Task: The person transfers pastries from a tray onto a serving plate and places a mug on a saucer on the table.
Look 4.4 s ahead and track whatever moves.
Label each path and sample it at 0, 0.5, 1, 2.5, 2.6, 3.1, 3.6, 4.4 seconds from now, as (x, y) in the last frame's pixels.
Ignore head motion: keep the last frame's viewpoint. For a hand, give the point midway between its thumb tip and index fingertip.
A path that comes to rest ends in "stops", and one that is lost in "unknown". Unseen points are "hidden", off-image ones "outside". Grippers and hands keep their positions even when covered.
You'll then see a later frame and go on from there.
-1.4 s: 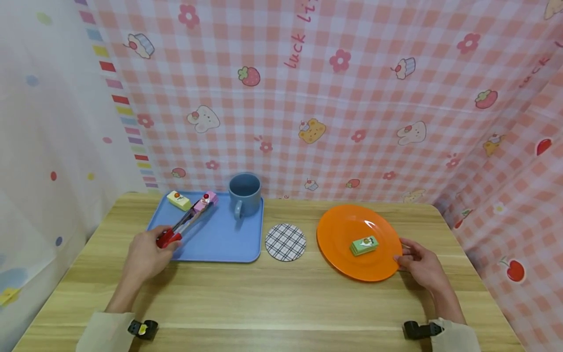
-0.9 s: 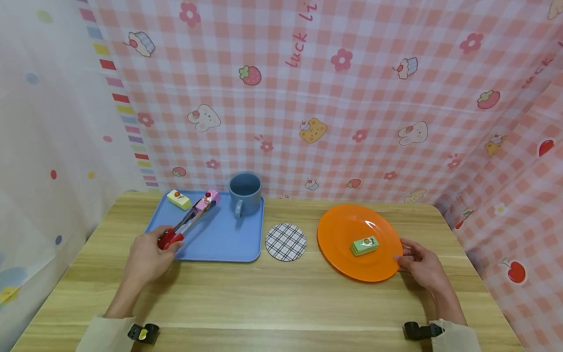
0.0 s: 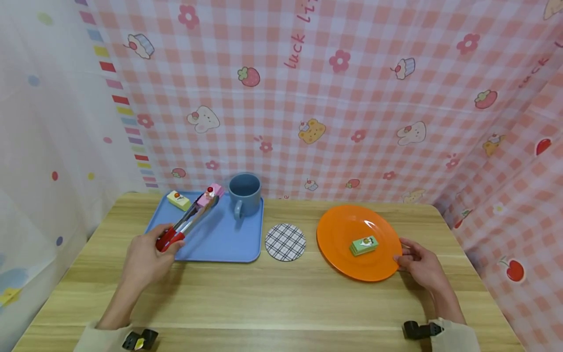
red-handled metal tongs: (186, 223) (191, 221) (203, 219) (237, 222) (240, 222) (252, 226) (266, 228) (284, 228)
pink cake slice: (209, 195) (217, 194) (228, 193) (262, 200) (265, 200) (277, 205) (291, 208) (309, 210)
left hand: (182, 232) (187, 229) (197, 229) (229, 232) (232, 233) (244, 235) (256, 236) (272, 236)

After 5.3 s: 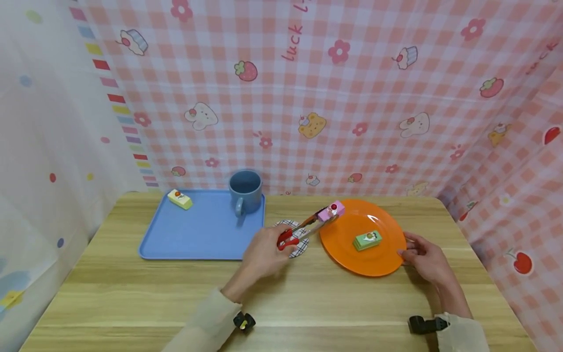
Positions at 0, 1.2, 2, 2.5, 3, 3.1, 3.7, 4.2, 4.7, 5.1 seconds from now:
red-handled metal tongs: (306, 228) (324, 232) (334, 233) (337, 234) (336, 234) (337, 233) (333, 231) (330, 229) (326, 226) (318, 225)
pink cake slice: (331, 212) (348, 219) (354, 224) (357, 227) stops
left hand: (294, 234) (310, 237) (317, 239) (318, 241) (318, 242) (318, 241) (316, 240) (317, 236) (314, 234) (306, 232)

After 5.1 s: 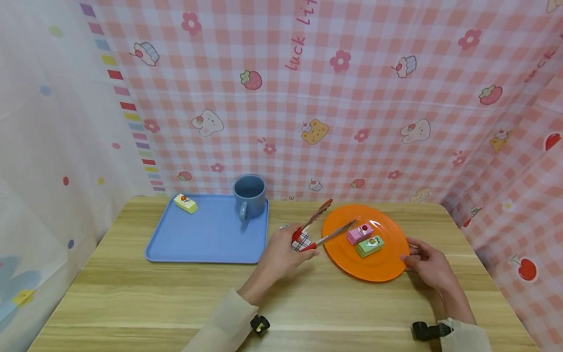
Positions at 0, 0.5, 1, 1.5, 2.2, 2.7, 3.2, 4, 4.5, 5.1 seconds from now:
red-handled metal tongs: (320, 229) (309, 226) (296, 221) (279, 215) (257, 209) (241, 208) (223, 205) (200, 208) (190, 210) (180, 213)
left hand: (309, 236) (299, 234) (288, 237) (274, 227) (254, 220) (239, 218) (224, 217) (202, 220) (192, 222) (182, 221)

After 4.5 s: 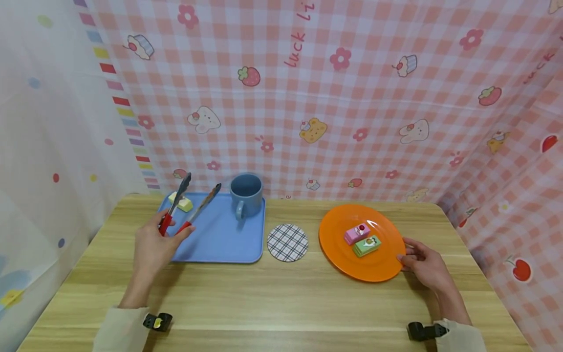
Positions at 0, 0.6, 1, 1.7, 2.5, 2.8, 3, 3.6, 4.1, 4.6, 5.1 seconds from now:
red-handled metal tongs: (186, 209) (175, 211) (169, 212) (167, 215) (167, 215) (167, 215) (167, 215) (165, 216) (166, 217) (169, 218) (174, 218)
left hand: (188, 221) (177, 220) (167, 219) (163, 222) (163, 222) (162, 224) (163, 224) (162, 224) (163, 225) (166, 228) (172, 227)

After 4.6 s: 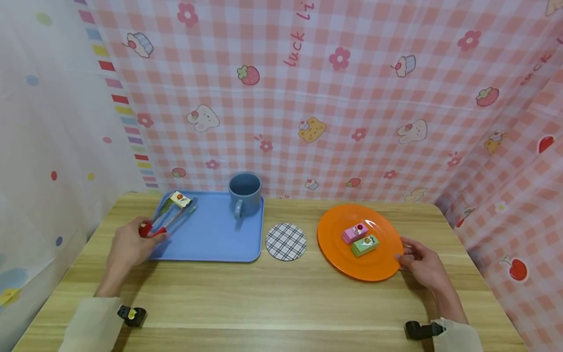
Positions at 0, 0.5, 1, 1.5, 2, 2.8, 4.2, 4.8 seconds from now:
red-handled metal tongs: (167, 217) (173, 217) (179, 216) (182, 216) (186, 215) (195, 215) (215, 215) (229, 216)
yellow cake slice: (180, 199) (187, 199) (193, 197) (198, 196) (203, 195) (213, 193) (234, 194) (250, 194)
left hand: (165, 226) (170, 225) (175, 225) (178, 224) (182, 223) (191, 224) (210, 226) (224, 226)

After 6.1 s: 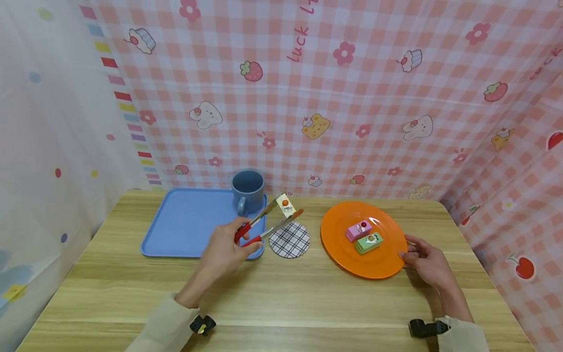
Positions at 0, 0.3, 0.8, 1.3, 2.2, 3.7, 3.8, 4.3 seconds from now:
red-handled metal tongs: (267, 223) (274, 225) (287, 230) (299, 233) (318, 240) (328, 240) stops
yellow cake slice: (286, 205) (293, 207) (306, 214) (317, 219) (337, 228) (343, 232) stops
left hand: (258, 232) (265, 234) (276, 237) (287, 240) (304, 244) (312, 247) stops

